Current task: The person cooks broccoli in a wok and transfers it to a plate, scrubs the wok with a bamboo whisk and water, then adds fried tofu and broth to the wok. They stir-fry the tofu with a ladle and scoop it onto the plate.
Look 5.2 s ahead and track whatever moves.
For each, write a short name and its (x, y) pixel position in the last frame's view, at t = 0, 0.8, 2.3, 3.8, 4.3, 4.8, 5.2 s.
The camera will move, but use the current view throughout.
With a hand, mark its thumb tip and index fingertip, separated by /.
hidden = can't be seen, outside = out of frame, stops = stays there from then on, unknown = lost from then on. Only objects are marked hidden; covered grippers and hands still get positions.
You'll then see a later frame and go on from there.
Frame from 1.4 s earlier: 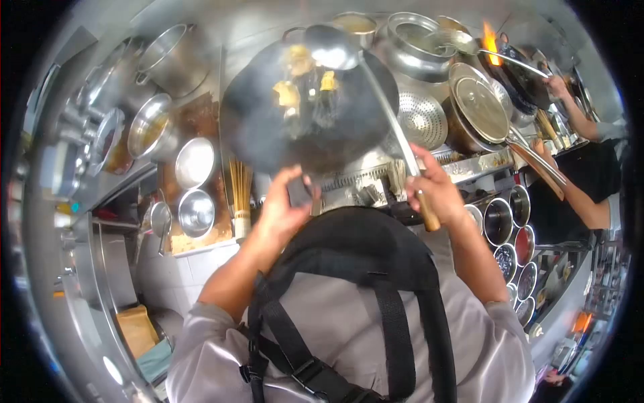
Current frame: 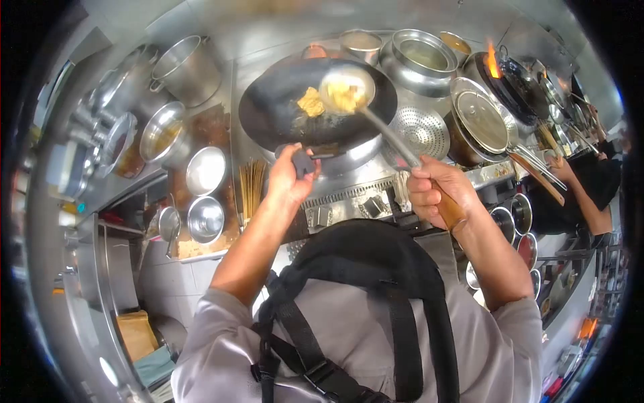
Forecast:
black wok: (317, 107) (306, 117) (296, 110) (307, 133) (350, 175) (351, 190) (353, 192)
long metal ladle with wooden handle: (390, 136) (385, 144) (370, 152) (354, 245) outside outside outside
fried tofu pieces: (336, 97) (339, 110) (319, 126) (351, 107) (474, 399) outside outside
dark grey pot-holder cloth: (301, 161) (293, 189) (273, 184) (276, 197) (324, 230) (339, 225) (338, 225)
left hand: (299, 148)/(300, 149) (294, 176)/(290, 173) (280, 178)/(269, 171) (279, 184)/(278, 183) (329, 221)/(331, 221) (344, 219)/(346, 215) (342, 217)/(347, 214)
right hand: (418, 168)/(404, 160) (422, 163)/(397, 166) (407, 172)/(384, 169) (368, 347)/(357, 299) outside outside outside

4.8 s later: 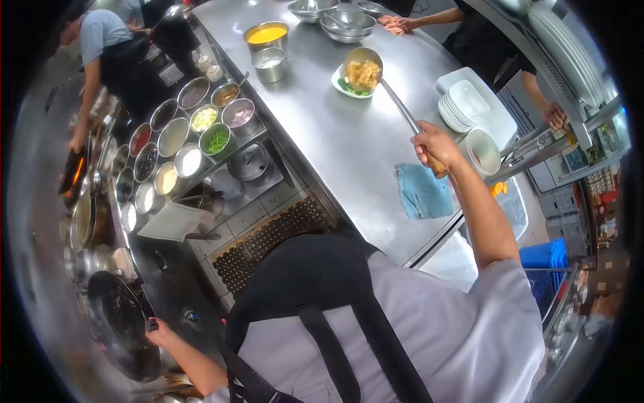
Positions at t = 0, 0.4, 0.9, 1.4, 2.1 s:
black wok: (124, 325) (123, 324) (122, 323) (118, 323) (103, 340)
long metal ladle with wooden handle: (399, 104) (399, 98) (404, 86) (377, 94) (94, 309)
dark grey pot-holder cloth: (151, 325) (150, 326) (150, 327) (143, 328) (120, 337)
left hand: (143, 324)/(144, 322) (142, 326)/(142, 322) (141, 326)/(141, 322) (135, 328)/(134, 324) (116, 336)/(117, 337)
right hand: (413, 140)/(409, 131) (415, 141)/(412, 121) (416, 143)/(418, 117) (386, 151)/(392, 123) (124, 303)/(109, 297)

